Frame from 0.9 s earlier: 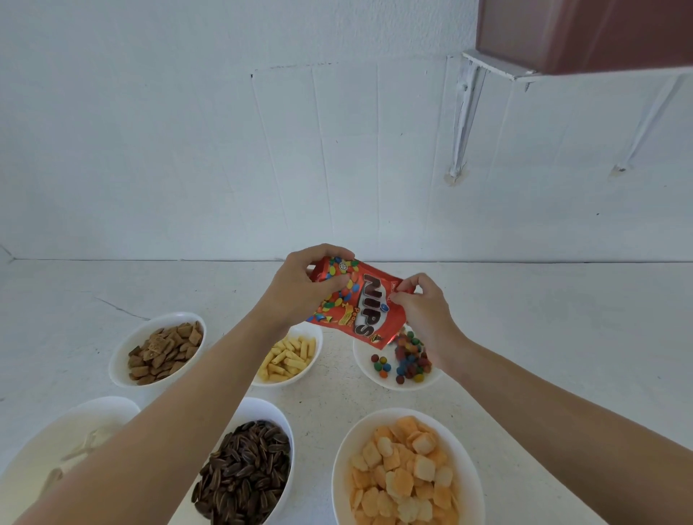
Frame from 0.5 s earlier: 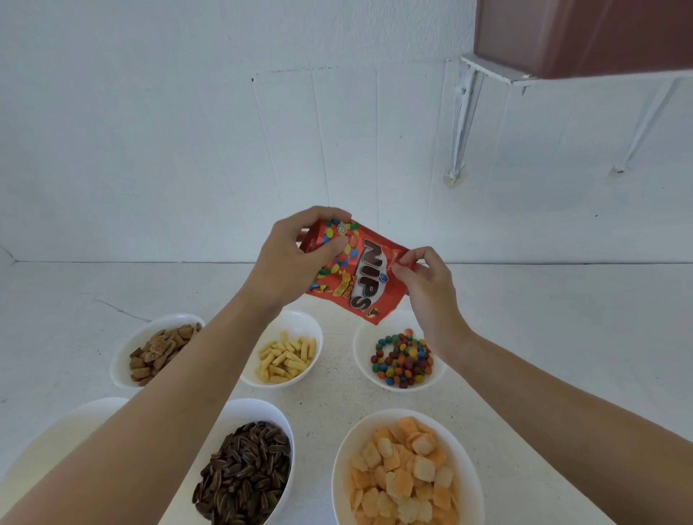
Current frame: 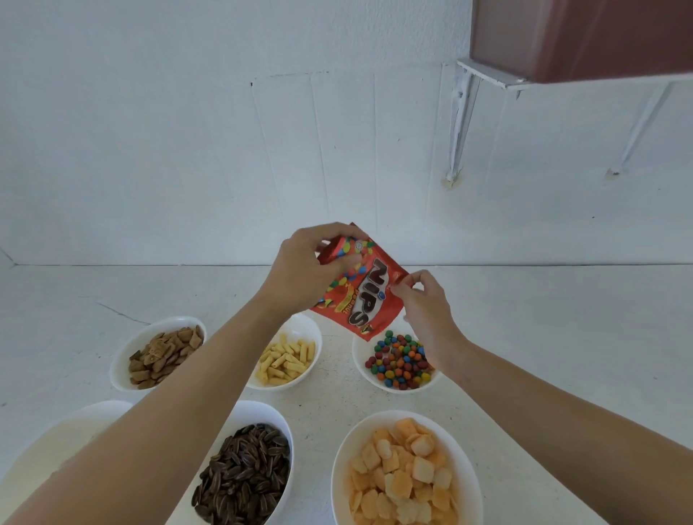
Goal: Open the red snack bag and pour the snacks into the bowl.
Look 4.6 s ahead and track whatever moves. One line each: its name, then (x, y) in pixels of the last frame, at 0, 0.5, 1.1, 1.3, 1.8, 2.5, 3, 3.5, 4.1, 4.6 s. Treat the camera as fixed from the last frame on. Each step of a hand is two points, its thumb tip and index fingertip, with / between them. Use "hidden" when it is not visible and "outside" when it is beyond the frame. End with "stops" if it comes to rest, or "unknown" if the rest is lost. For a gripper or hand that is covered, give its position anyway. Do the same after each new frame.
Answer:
red Nips snack bag: (358, 284) (361, 290) (364, 293) (365, 294) (360, 288) (298, 313) (127, 357) outside outside outside
left hand: (357, 251)/(363, 236) (355, 268)/(369, 239) (358, 268)/(365, 236) (360, 269)/(365, 237) (348, 255)/(352, 235) (262, 303)/(259, 289) (68, 353)/(71, 352) outside outside outside
right hand: (397, 281)/(403, 285) (399, 286)/(404, 290) (400, 285)/(405, 290) (395, 292)/(408, 293) (386, 287)/(404, 285) (343, 276)/(342, 274) (151, 308)/(146, 309) outside outside outside

